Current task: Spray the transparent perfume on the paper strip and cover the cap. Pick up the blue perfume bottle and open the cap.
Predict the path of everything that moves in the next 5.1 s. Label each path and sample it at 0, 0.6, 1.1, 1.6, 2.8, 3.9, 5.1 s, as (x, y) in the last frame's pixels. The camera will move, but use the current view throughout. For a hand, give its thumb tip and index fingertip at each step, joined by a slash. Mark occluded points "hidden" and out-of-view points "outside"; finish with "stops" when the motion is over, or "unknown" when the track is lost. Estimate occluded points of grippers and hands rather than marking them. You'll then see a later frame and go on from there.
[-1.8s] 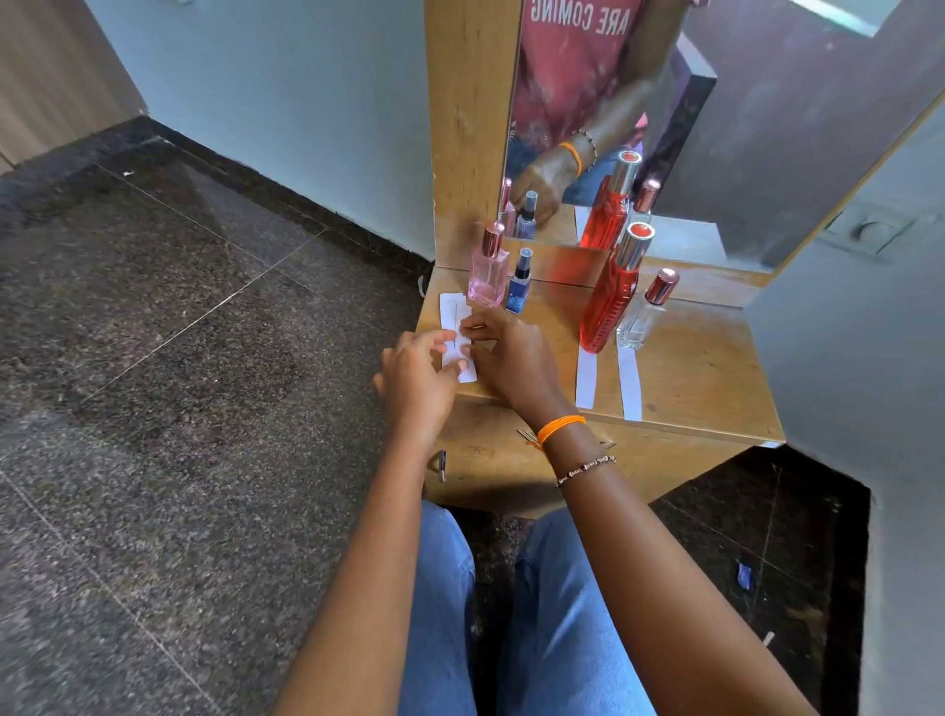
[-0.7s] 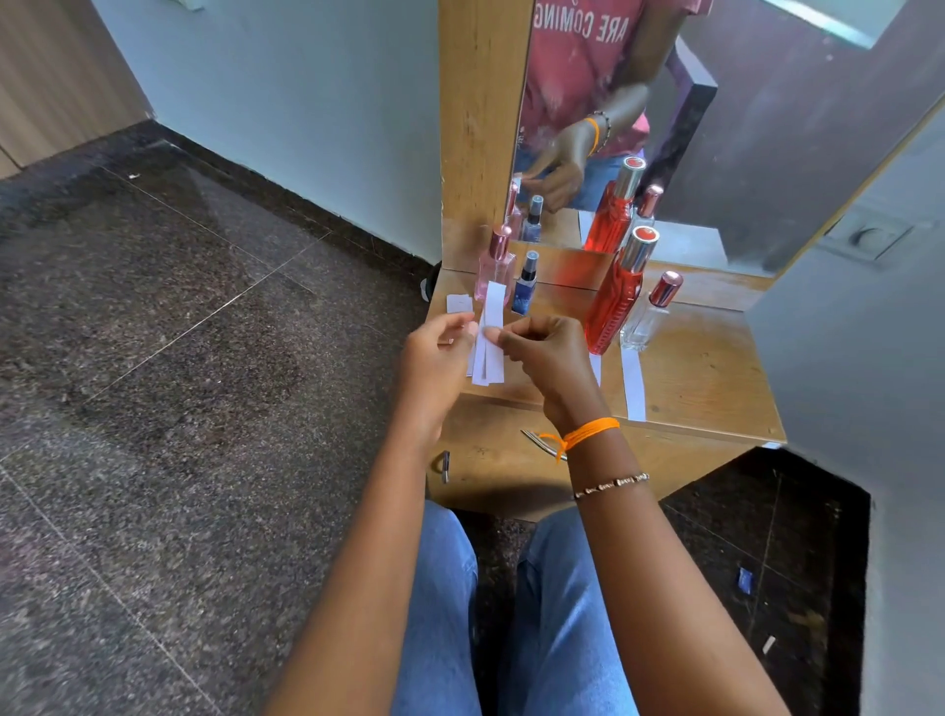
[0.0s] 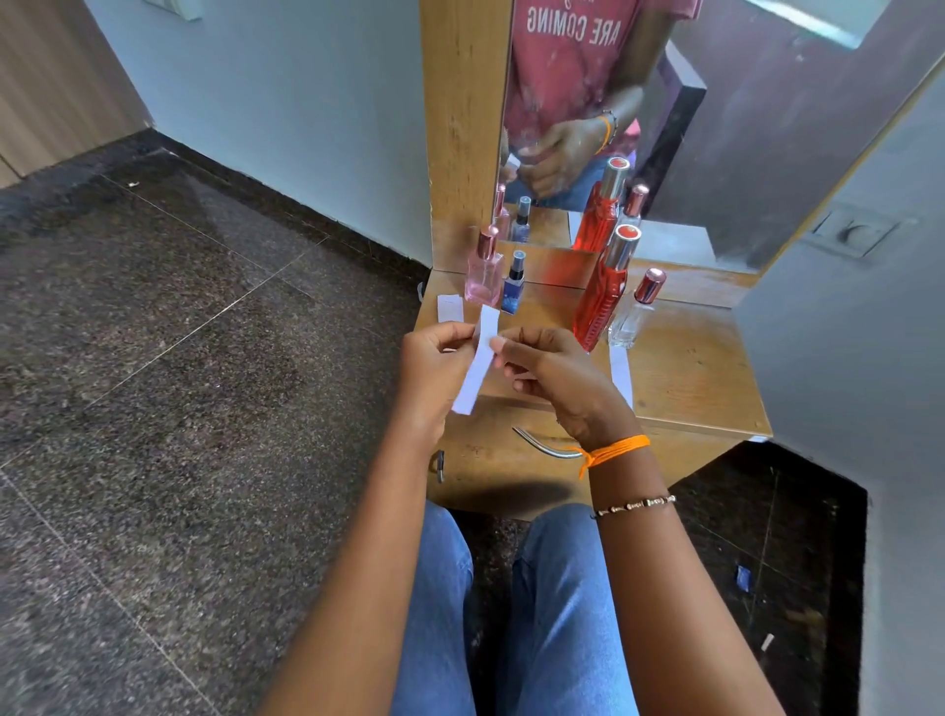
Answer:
small blue perfume bottle: (512, 288) (512, 288) (512, 288) (512, 288) (562, 367) (531, 429) (567, 367)
small clear plastic cap: (518, 258) (518, 258) (518, 258) (518, 258) (585, 334) (612, 333) hidden
white paper strip: (480, 359) (501, 345) (496, 378) (494, 350) (529, 367) stops
white paper strip: (474, 371) (473, 360) (454, 344) stops
left hand: (487, 336)/(487, 327) (465, 339)/(472, 326) (450, 327)/(445, 306) (492, 350)/(492, 336) (530, 334)/(543, 327) (540, 383)/(568, 405) (517, 337)/(529, 311)
right hand: (489, 339)/(479, 353) (512, 311)/(511, 324) (502, 355)/(499, 360) (504, 314)/(506, 320) (556, 368)/(569, 347) (602, 334)/(599, 314) (559, 386)/(577, 345)

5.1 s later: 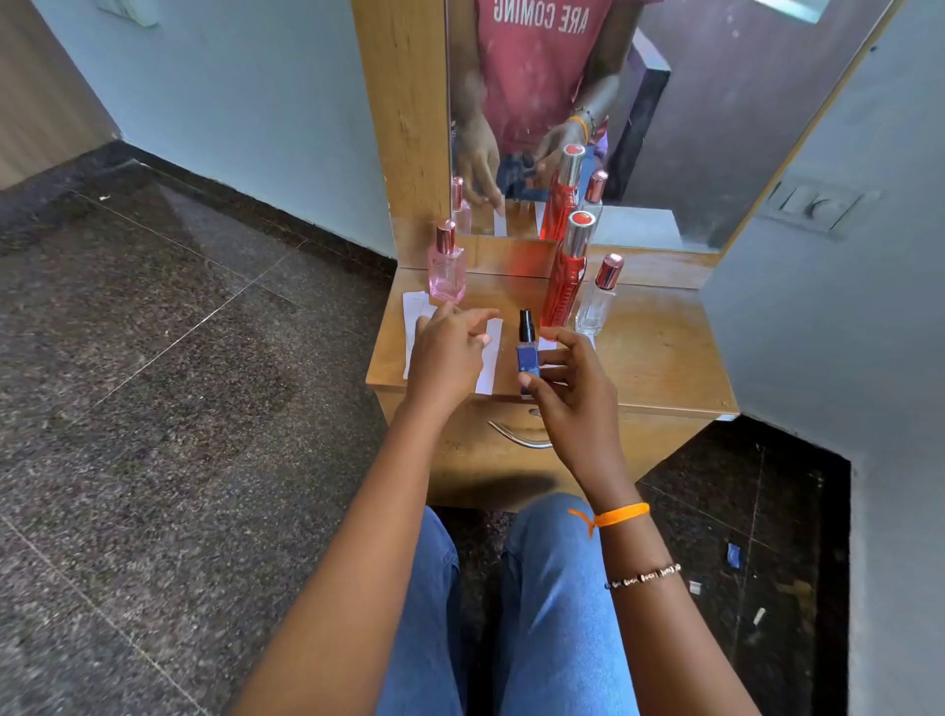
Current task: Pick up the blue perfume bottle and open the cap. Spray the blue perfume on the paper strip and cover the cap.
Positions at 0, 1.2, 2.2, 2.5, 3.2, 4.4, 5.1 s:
small blue perfume bottle: (527, 357) (548, 384) (559, 371) (560, 369) (553, 375) (569, 360) (587, 378)
white paper strip: (489, 357) (496, 378) (528, 407) (528, 406) (518, 409) (501, 377) (514, 356)
left hand: (482, 330)/(494, 304) (494, 340)/(498, 333) (533, 369)/(533, 349) (534, 369)/(531, 347) (523, 372)/(520, 351) (504, 347)/(497, 331) (515, 373)/(522, 347)
right hand: (523, 376)/(538, 334) (545, 374)/(532, 313) (538, 373)/(534, 321) (535, 374)/(535, 321) (535, 375)/(532, 328) (545, 358)/(568, 316) (551, 375)/(587, 334)

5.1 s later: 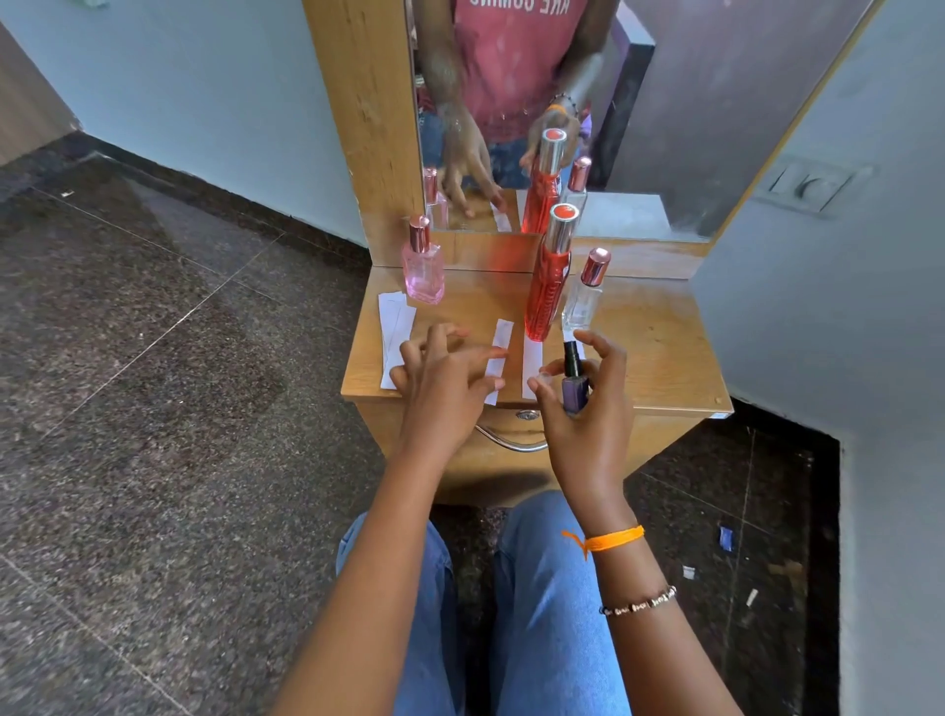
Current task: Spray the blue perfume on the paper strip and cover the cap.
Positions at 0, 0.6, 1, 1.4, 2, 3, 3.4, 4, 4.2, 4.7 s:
small blue perfume bottle: (574, 384) (585, 391) (585, 400) (527, 434) (542, 440) (495, 302) (494, 306) (495, 312) (495, 316) (497, 297)
small clear plastic cap: hidden hidden (518, 388) (503, 384) (529, 404) (504, 279) hidden hidden hidden (503, 268)
left hand: (499, 376)/(506, 348) (515, 387)/(539, 353) (519, 393)/(530, 372) (507, 380)/(502, 366) (494, 393)/(510, 379) (455, 394)/(486, 356) (457, 402)/(497, 362) (465, 403)/(498, 368) (455, 399)/(488, 359) (376, 365)/(361, 303)
right hand: (537, 379)/(573, 336) (530, 382)/(585, 338) (539, 384)/(587, 344) (490, 429)/(530, 361) (498, 423)/(519, 393) (508, 305)/(489, 291) (506, 259)/(484, 259) (507, 259)/(495, 270) (496, 261)/(481, 259) (411, 344)/(407, 294)

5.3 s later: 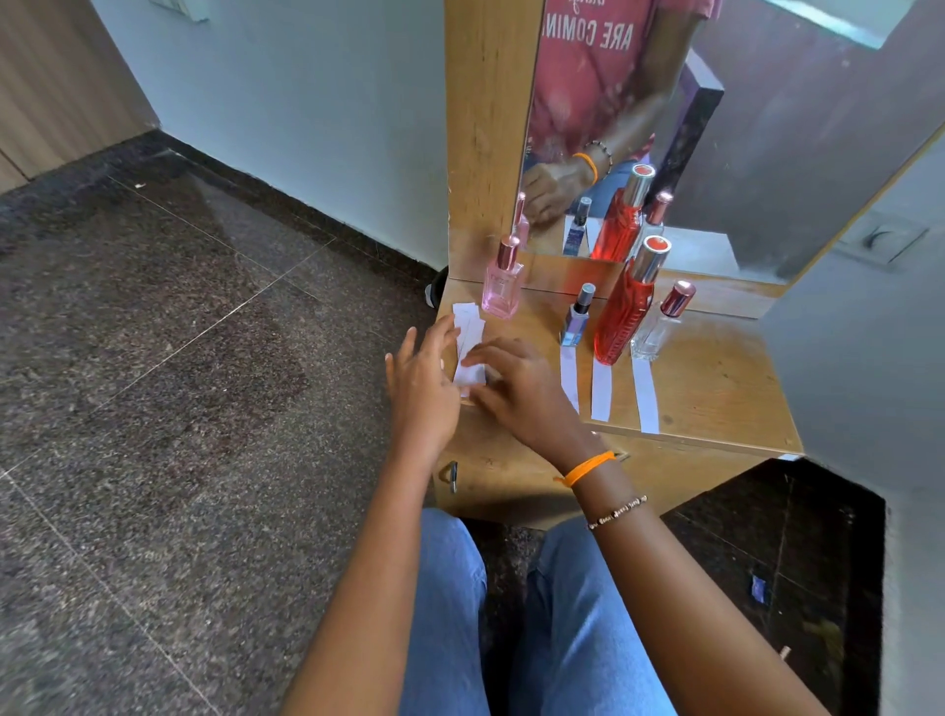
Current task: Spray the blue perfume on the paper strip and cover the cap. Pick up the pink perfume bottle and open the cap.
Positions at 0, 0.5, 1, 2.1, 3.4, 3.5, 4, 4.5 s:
pink perfume bottle: (502, 286) (502, 286) (502, 286) (502, 286) (626, 364) (674, 395) (740, 435) (720, 427)
metallic pink cap: (508, 252) (508, 252) (508, 252) (508, 252) (654, 346) (707, 378) (787, 421) (771, 399)
white paper strip: hidden (472, 363) (489, 365) (507, 325) (557, 387) (601, 392) (665, 404) (673, 405)
left hand: (435, 371)/(449, 313) (436, 349)/(471, 348) (439, 377)/(468, 361) (458, 344)/(475, 313) (558, 373)/(568, 365) (597, 387)/(607, 372) (676, 387)/(680, 369) (733, 376)/(753, 367)
right hand: (466, 387)/(466, 363) (479, 378)/(474, 380) (476, 384)/(498, 377) (518, 331)/(532, 341) (624, 382)/(648, 353) (674, 412)/(702, 382) (744, 447)/(775, 423) (730, 432)/(748, 402)

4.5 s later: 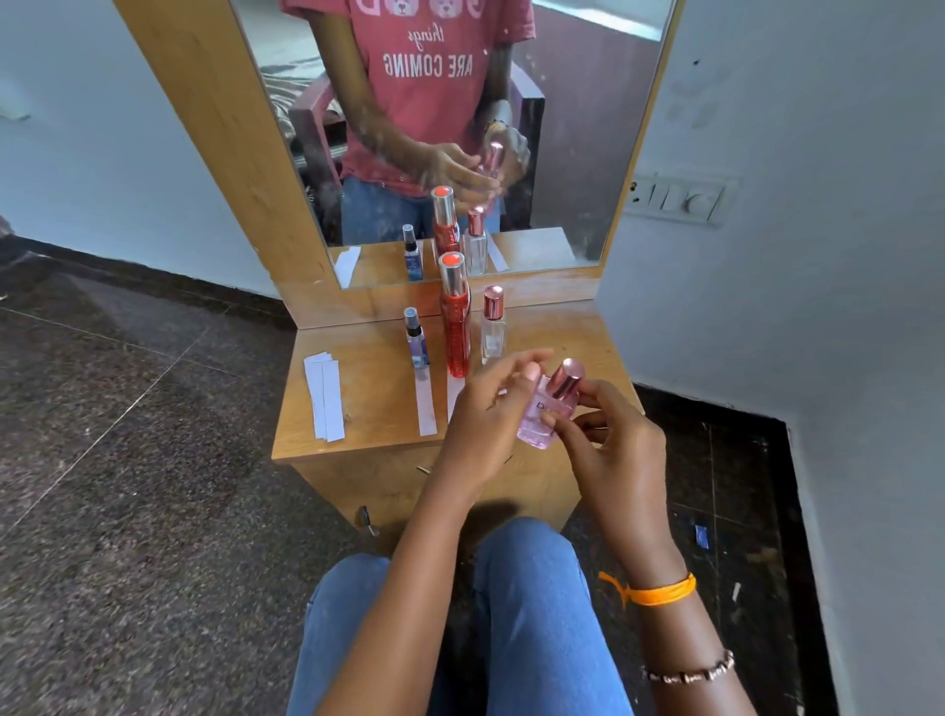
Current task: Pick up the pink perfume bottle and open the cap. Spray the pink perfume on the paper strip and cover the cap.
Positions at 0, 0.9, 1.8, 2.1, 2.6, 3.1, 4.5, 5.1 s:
pink perfume bottle: (546, 412) (487, 448) (551, 419) (576, 413) (579, 409) (568, 445) (555, 420) (569, 411)
metallic pink cap: (565, 378) (571, 356) hidden hidden hidden hidden hidden hidden
white paper strip: (525, 398) (525, 399) (525, 399) (530, 396) (533, 409) (519, 414) (532, 452) (537, 454)
left hand: (537, 363)/(557, 350) (496, 408)/(496, 389) (509, 374)/(518, 358) (525, 381)/(523, 342) (526, 387)/(526, 363) (517, 404)/(530, 391) (526, 427)/(516, 400) (530, 430)/(523, 401)
right hand: (551, 415)/(556, 384) (571, 364)/(567, 342) (545, 425)/(569, 378) (568, 421)/(592, 370) (574, 412)/(589, 361) (564, 432)/(569, 363) (536, 436)/(521, 375) (562, 432)/(543, 366)

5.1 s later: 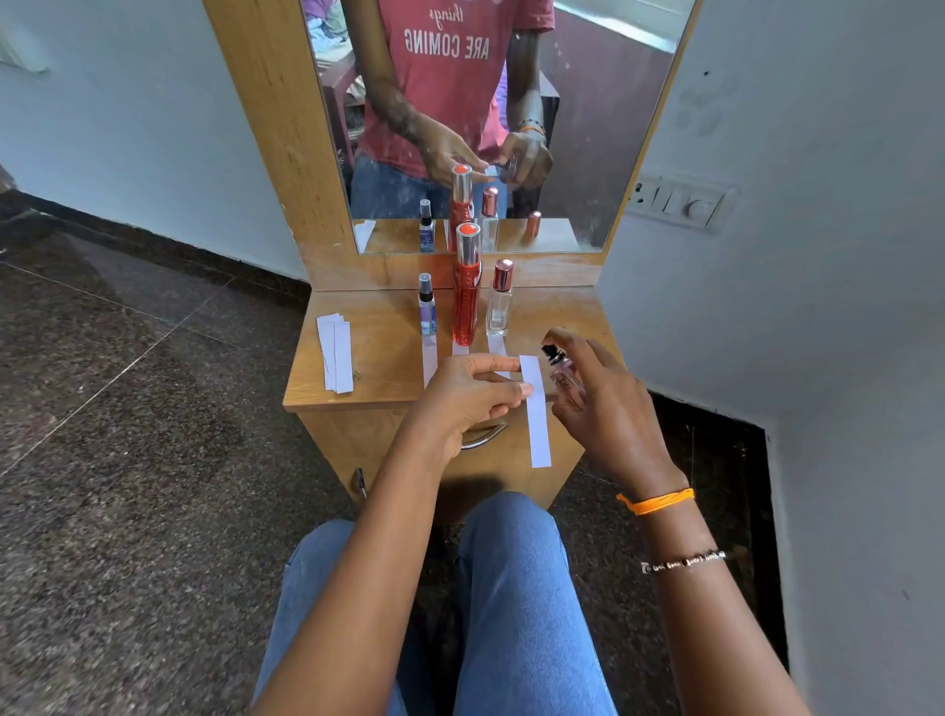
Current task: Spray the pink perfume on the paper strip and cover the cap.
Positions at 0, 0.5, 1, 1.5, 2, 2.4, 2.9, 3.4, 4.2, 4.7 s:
pink perfume bottle: (567, 375) (585, 395) (580, 402) (570, 407) (559, 390) (532, 399) (519, 392) (519, 401) (522, 394) (552, 335)
metallic pink cap: hidden (572, 353) (572, 353) (572, 353) (572, 353) (572, 353) (552, 316) (536, 348) (537, 350) (572, 299)
white paper strip: (536, 410) (532, 379) (534, 370) (533, 349) (526, 334) stops
left hand: (530, 391)/(525, 364) (529, 360)/(518, 345) (531, 366)/(525, 350) (528, 354)/(526, 334) (560, 383)/(562, 370) (536, 376)/(539, 365) (530, 372)/(531, 355) (528, 376)/(526, 355) (531, 374)/(522, 348) (478, 357)/(492, 341)
right hand: (558, 398)/(546, 334) (571, 413)/(571, 348) (561, 413)/(572, 347) (551, 418)/(557, 355) (523, 400)/(579, 363) (586, 370)/(592, 334) (544, 329)/(550, 300) (529, 359)/(539, 343) (551, 373)/(538, 338) (553, 330)/(570, 327)

